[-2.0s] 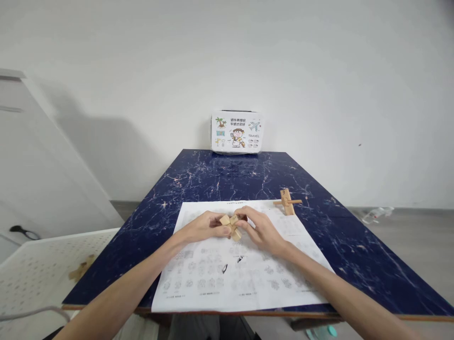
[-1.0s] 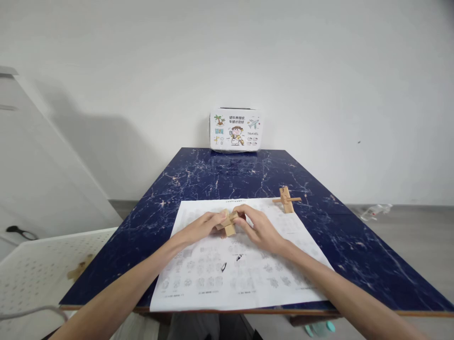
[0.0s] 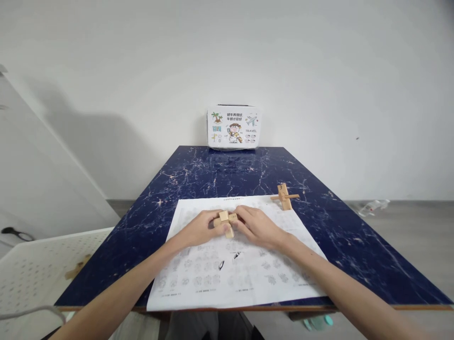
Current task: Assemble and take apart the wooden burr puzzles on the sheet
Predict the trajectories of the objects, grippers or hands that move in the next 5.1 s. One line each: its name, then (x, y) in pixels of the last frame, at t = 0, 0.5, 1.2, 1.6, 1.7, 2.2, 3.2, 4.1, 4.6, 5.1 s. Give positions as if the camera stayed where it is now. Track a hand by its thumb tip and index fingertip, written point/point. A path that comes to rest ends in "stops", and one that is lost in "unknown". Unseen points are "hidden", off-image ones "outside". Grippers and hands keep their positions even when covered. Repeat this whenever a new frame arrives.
light wooden block burr puzzle: (225, 221) (228, 222) (225, 211) (227, 210) (226, 208) (232, 202) (212, 206) (213, 210) (203, 203) (206, 207)
left hand: (231, 225)/(228, 230) (233, 220)/(236, 220) (232, 227)/(231, 198) (226, 210)/(233, 206) (228, 212)/(232, 205) (219, 211)/(212, 202) (217, 209)/(207, 199) (224, 218)/(221, 204) (212, 208)/(205, 196) (216, 210)/(212, 195)
right hand: (234, 221)/(237, 226) (233, 217)/(240, 228) (233, 209)/(244, 227) (234, 211)/(243, 224) (234, 211)/(243, 224) (241, 201)/(247, 219) (242, 204)/(246, 209) (237, 215)/(225, 205) (261, 196)/(264, 186) (272, 196)/(277, 192)

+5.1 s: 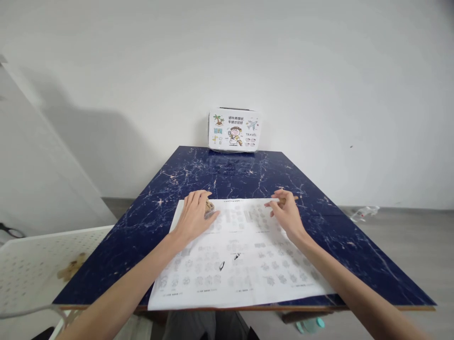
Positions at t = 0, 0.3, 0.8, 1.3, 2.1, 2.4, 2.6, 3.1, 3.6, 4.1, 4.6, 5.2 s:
brown flat-slat wooden cross puzzle: (281, 202) (273, 203) (273, 206) (239, 217) (227, 217) stops
left hand: (217, 211)/(214, 196) (216, 211)/(217, 198) (217, 213)/(219, 200) (236, 239)/(233, 205) (235, 235)/(231, 203) (235, 235)/(230, 204) (235, 236)/(231, 204) (234, 235)/(230, 204) (235, 233)/(229, 202) (236, 234)/(230, 203) (236, 234)/(230, 204) (234, 229)/(228, 201)
right hand: (272, 199)/(277, 195) (274, 195)/(280, 198) (282, 194)/(284, 204) (249, 199)/(258, 223) (233, 215)/(233, 217) (235, 214)/(233, 217) (237, 213)/(235, 217) (236, 214)/(236, 218) (237, 209)/(233, 210) (235, 212)/(230, 213) (235, 210)/(231, 211) (235, 216)/(230, 214)

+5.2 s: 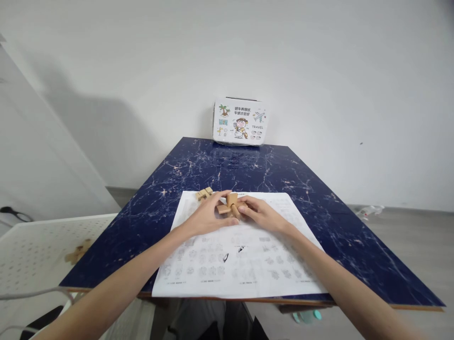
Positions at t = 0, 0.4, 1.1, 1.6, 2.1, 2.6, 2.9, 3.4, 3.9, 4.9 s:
brown flat-slat wooden cross puzzle: (231, 206) (236, 206) (234, 208) (235, 211) (240, 212) (238, 204) (233, 197) (228, 200) (233, 197) (248, 189)
left hand: (238, 221)/(233, 193) (238, 219)/(236, 195) (236, 213)/(235, 196) (238, 224)/(236, 199) (239, 222)/(236, 215) (237, 212)/(235, 211) (234, 202)/(232, 201) (235, 202)/(231, 199) (225, 193)/(223, 195) (205, 183)/(207, 183)
right hand: (239, 208)/(234, 206) (245, 201)/(235, 200) (240, 205)/(235, 205) (241, 203)/(236, 202) (247, 200)/(241, 200) (256, 188)/(254, 190) (249, 194)/(249, 195) (237, 207)/(233, 209) (242, 200)/(246, 207) (264, 187)/(268, 197)

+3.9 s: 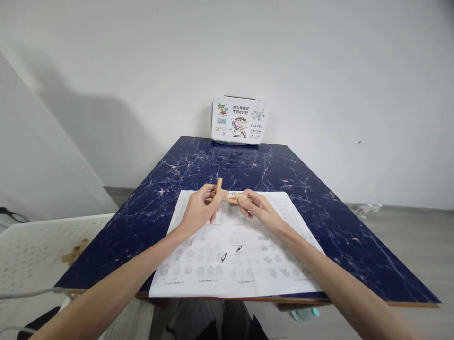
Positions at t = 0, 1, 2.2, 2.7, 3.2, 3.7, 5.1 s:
light wooden block burr puzzle: (203, 195) (203, 195) (203, 195) (209, 197) (208, 201) (209, 202) (199, 204)
brown flat-slat wooden cross puzzle: (231, 196) (246, 188) (233, 212) (227, 219) (234, 202) (225, 198) (223, 201)
left hand: (223, 192)/(221, 194) (202, 183)/(205, 182) (223, 203)/(226, 207) (215, 201)/(215, 194) (212, 205)/(213, 200) (214, 214)/(213, 194) (176, 180)/(162, 186)
right hand: (240, 200)/(244, 206) (262, 186)/(267, 196) (243, 201)/(242, 199) (224, 233)/(219, 207) (230, 208)/(230, 193) (222, 201)/(220, 191) (249, 200)/(254, 205)

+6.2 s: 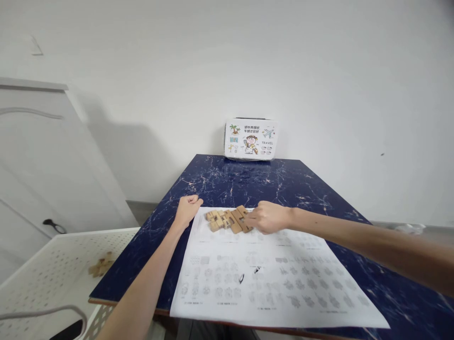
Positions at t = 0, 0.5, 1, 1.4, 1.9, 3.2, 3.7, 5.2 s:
light wooden block burr puzzle: (217, 220) (216, 223) (211, 227) (242, 261) (274, 259) (276, 266) (267, 266) (247, 255)
left hand: (200, 203)/(188, 205) (202, 203)/(191, 206) (202, 202)/(192, 206) (203, 202)/(193, 208) (264, 258)/(258, 266) (276, 268)/(274, 261) (265, 269)/(264, 263) (252, 255)/(247, 249)
right hand: (253, 222)/(254, 227) (218, 239)/(206, 216) (205, 243)/(208, 228) (236, 280)/(239, 258) (271, 266)/(272, 240) (287, 283)/(294, 246) (280, 287)/(276, 248) (278, 277)/(280, 243)

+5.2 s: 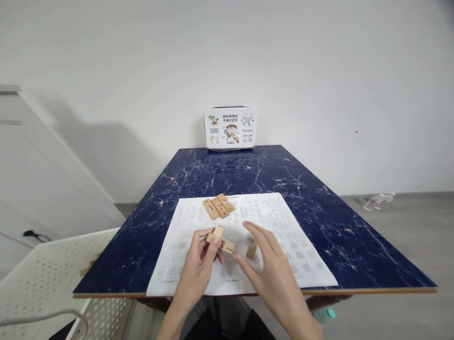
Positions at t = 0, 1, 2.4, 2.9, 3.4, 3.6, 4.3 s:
light wooden block burr puzzle: (219, 240) (227, 248) (231, 255) (265, 219) (277, 196) stops
left hand: (217, 239)/(216, 234) (219, 244)/(221, 231) (240, 273)/(233, 238) (233, 263)/(227, 235) (231, 256)/(231, 244) (232, 255)/(234, 245) (224, 218)/(214, 195)
right hand: (240, 254)/(242, 225) (240, 254)/(234, 239) (241, 245)/(243, 264) (267, 206)/(269, 219) (283, 183)/(285, 189) (274, 177)/(271, 179) (229, 202)/(228, 200)

